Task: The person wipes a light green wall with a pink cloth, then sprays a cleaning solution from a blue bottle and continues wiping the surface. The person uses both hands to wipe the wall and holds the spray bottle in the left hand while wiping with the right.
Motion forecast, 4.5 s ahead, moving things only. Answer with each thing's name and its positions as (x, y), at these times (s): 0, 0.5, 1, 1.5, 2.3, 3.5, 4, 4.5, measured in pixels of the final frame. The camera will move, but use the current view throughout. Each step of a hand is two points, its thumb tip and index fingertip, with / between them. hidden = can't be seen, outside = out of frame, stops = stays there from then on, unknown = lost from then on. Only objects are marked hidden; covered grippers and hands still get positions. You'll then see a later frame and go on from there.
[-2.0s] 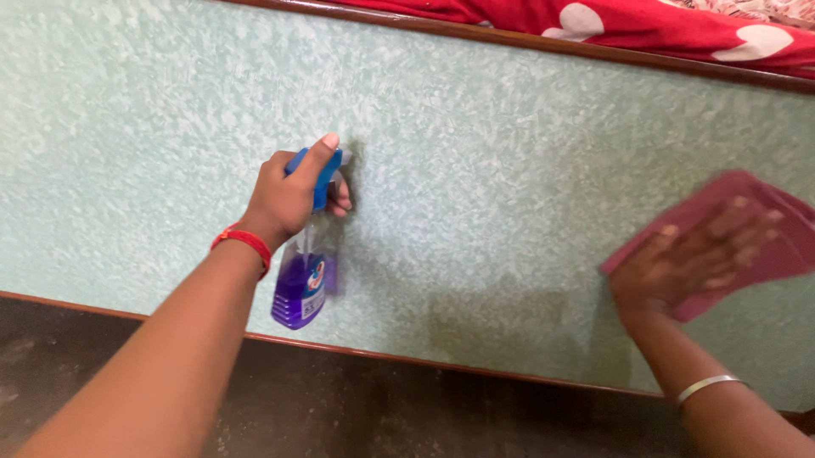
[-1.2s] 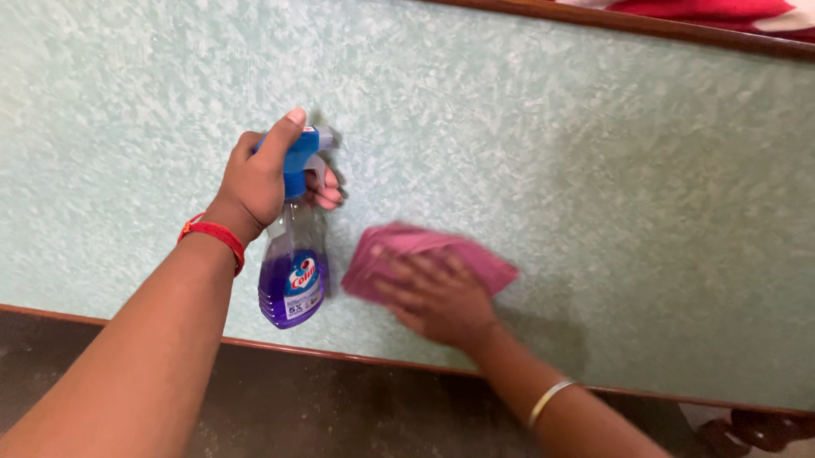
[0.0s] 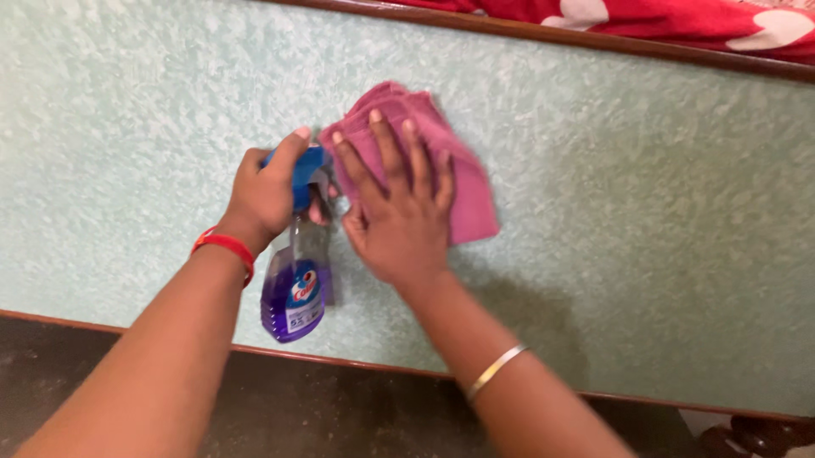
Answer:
spray bottle with blue trigger head: (298, 249) (321, 258) (502, 263) (490, 256) (269, 254) (316, 274) (317, 272) (312, 266)
pink cloth: (410, 165) (675, 181) (769, 219) (765, 215) (409, 235) (408, 315) (650, 352) (570, 359)
left hand: (306, 128)/(328, 170) (395, 177)/(387, 192) (597, 184)/(569, 184) (597, 138)/(558, 181) (261, 126)/(295, 187) (334, 166)/(351, 199) (325, 162)/(340, 202) (324, 158)/(337, 195)
right hand: (360, 202)/(339, 141) (600, 186)/(650, 128) (704, 203)/(794, 164) (698, 200)/(782, 159) (377, 277)/(353, 242) (390, 351)/(358, 316) (593, 371)/(634, 330) (515, 362)/(559, 337)

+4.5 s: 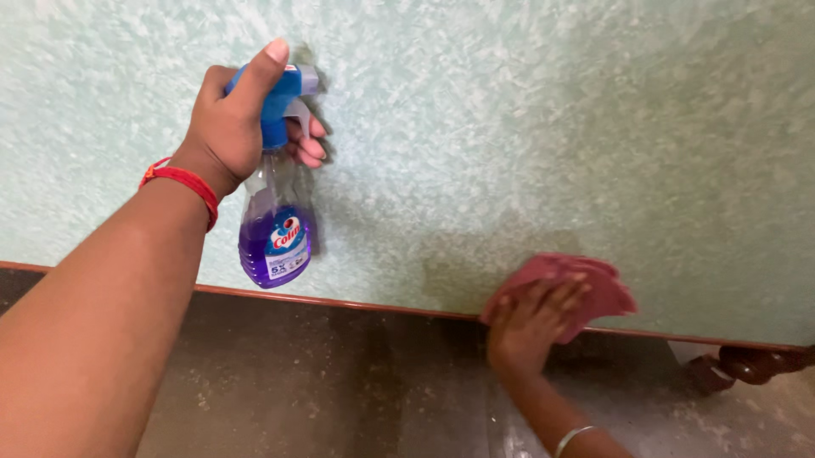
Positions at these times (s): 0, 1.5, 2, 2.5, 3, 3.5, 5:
pink cloth: (560, 293) (501, 311) (416, 305) (657, 350) (380, 306) (528, 292) (535, 259)
left hand: (279, 43)/(304, 103) (289, 38)/(313, 102) (286, 44)/(309, 112) (276, 52)/(301, 109) (278, 57)/(300, 121) (268, 49)/(295, 110) (271, 56)/(293, 126)
right hand: (503, 297)/(551, 271) (466, 360)/(465, 331) (417, 347)/(400, 321) (649, 397)/(634, 338) (379, 355)/(358, 327) (511, 326)/(508, 312) (503, 291)/(503, 263)

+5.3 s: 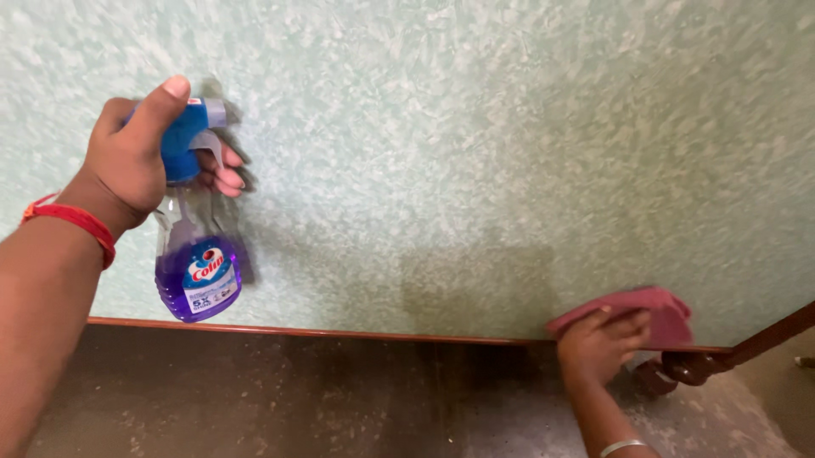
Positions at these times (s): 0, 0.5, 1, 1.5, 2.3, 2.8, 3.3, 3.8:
spray bottle with blue trigger head: (194, 216) (186, 215) (180, 221) (173, 218) (174, 217) (165, 219) stops
pink cloth: (627, 318) (538, 262) (313, 308) (601, 252) (380, 235) (345, 260) (625, 289) (627, 252)
left hand: (179, 78)/(210, 147) (177, 75)/(216, 132) (178, 80)/(217, 136) (164, 81)/(205, 136) (173, 79)/(210, 135) (170, 79)/(206, 137) (159, 82)/(200, 136) (165, 85)/(201, 138)
right hand: (600, 302)/(651, 307) (494, 244)/(538, 243) (296, 338)/(268, 306) (599, 239)/(639, 236) (347, 254)/(360, 225) (318, 276)/(322, 250) (639, 278)/(666, 287) (622, 249)/(675, 243)

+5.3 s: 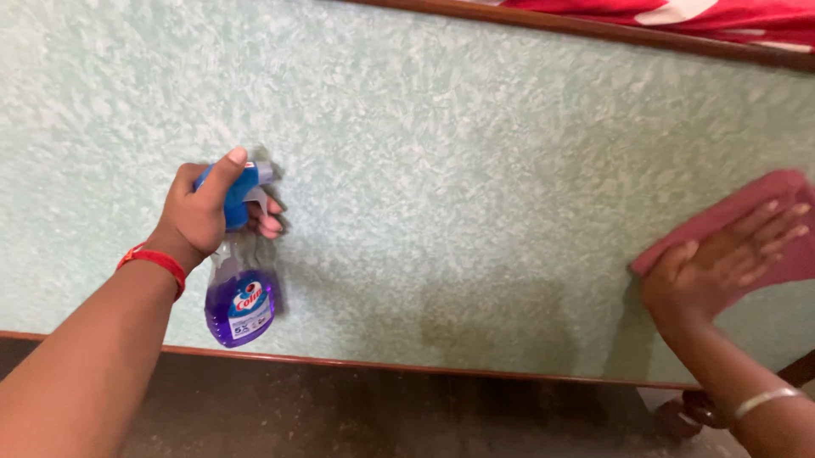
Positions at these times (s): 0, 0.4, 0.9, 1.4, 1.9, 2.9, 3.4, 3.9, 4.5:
spray bottle with blue trigger head: (239, 258) (239, 258) (240, 265) (251, 262) (258, 263) (255, 265) (255, 268) (250, 274) (445, 266)
pink cloth: (736, 239) (613, 136) (362, 208) (623, 167) (717, 202) (355, 120) (456, 134) (770, 217) (745, 228)
left hand: (239, 149)/(263, 190) (244, 150)/(265, 190) (247, 158)/(268, 202) (253, 154)/(276, 198) (255, 155)/(280, 193) (247, 158)/(274, 195) (254, 162)/(277, 199) (328, 179)/(325, 194) (543, 103)/(521, 178)
right hand: (694, 247)/(772, 218) (532, 159)/(587, 91) (320, 248)/(287, 200) (556, 201)/(592, 134) (675, 175)/(749, 159) (311, 166)/(278, 101) (403, 173)/(398, 114) (694, 223)/(763, 178) (668, 240)/(725, 193)

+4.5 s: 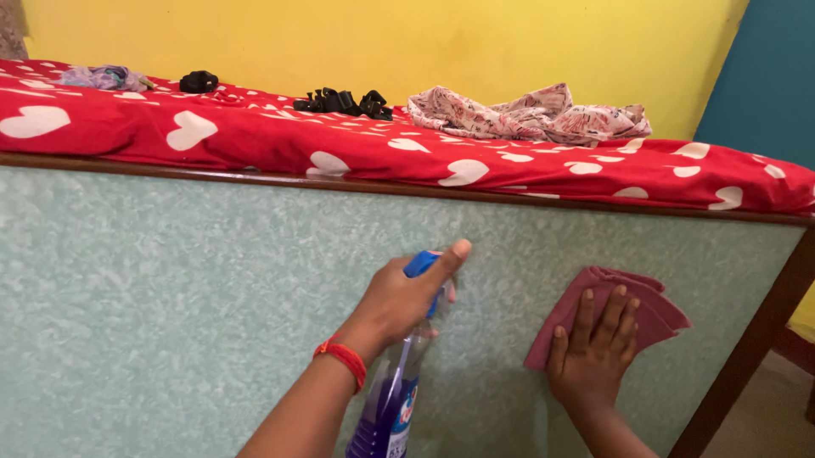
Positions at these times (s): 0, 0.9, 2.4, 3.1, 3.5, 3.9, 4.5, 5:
spray bottle with blue trigger head: (399, 371) (361, 349) (161, 349) (137, 356) (152, 351) stops
pink cloth: (606, 316) (563, 304) (520, 251) (304, 289) (557, 288) (571, 331) (267, 395) (475, 314)
left hand: (462, 244)/(451, 292) (384, 216)/(396, 282) (174, 217)/(187, 272) (176, 220)/(181, 278) (190, 219)/(192, 277) (194, 224)/(194, 281) (203, 234)/(194, 275) (212, 248)/(193, 289)
right hand: (560, 327)/(589, 291) (507, 311)/(536, 269) (475, 228)/(532, 213) (258, 327)/(250, 275) (517, 290)/(560, 261) (535, 319)/(584, 300) (240, 450)/(190, 423) (432, 344)/(449, 294)

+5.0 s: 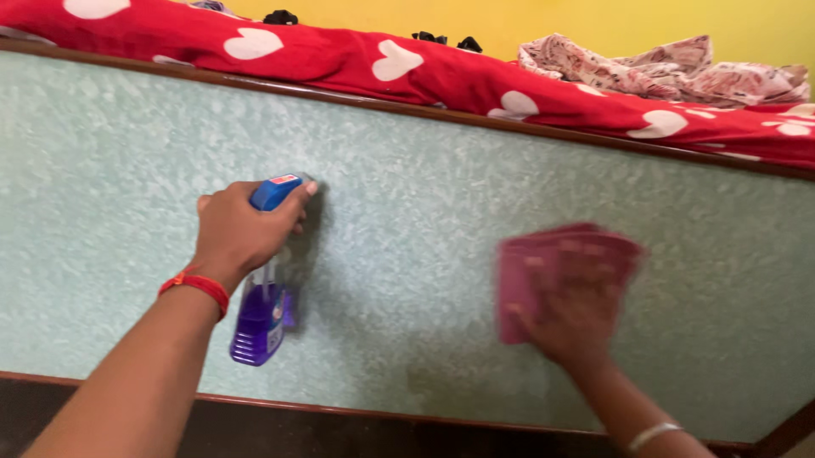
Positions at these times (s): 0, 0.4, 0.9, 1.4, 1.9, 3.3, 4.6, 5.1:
spray bottle with blue trigger head: (266, 276) (273, 278) (270, 274) (277, 274) (283, 290) (281, 293) (288, 295) (291, 290)
pink cloth: (567, 280) (705, 336) (347, 331) (543, 326) (602, 345) (602, 373) (639, 404) (433, 384)
left hand: (313, 191)/(296, 229) (315, 190)/(301, 224) (314, 189)/(299, 226) (317, 199)/(301, 227) (329, 220)/(316, 242) (316, 215)/(310, 234) (320, 218)/(312, 233) (325, 213)/(315, 231)
right hand: (516, 306)/(539, 256) (649, 334)/(717, 309) (332, 370)/(300, 338) (525, 365)/(530, 312) (544, 366)/(591, 323) (566, 410)/(572, 365) (644, 456)/(600, 408) (418, 425)/(388, 396)

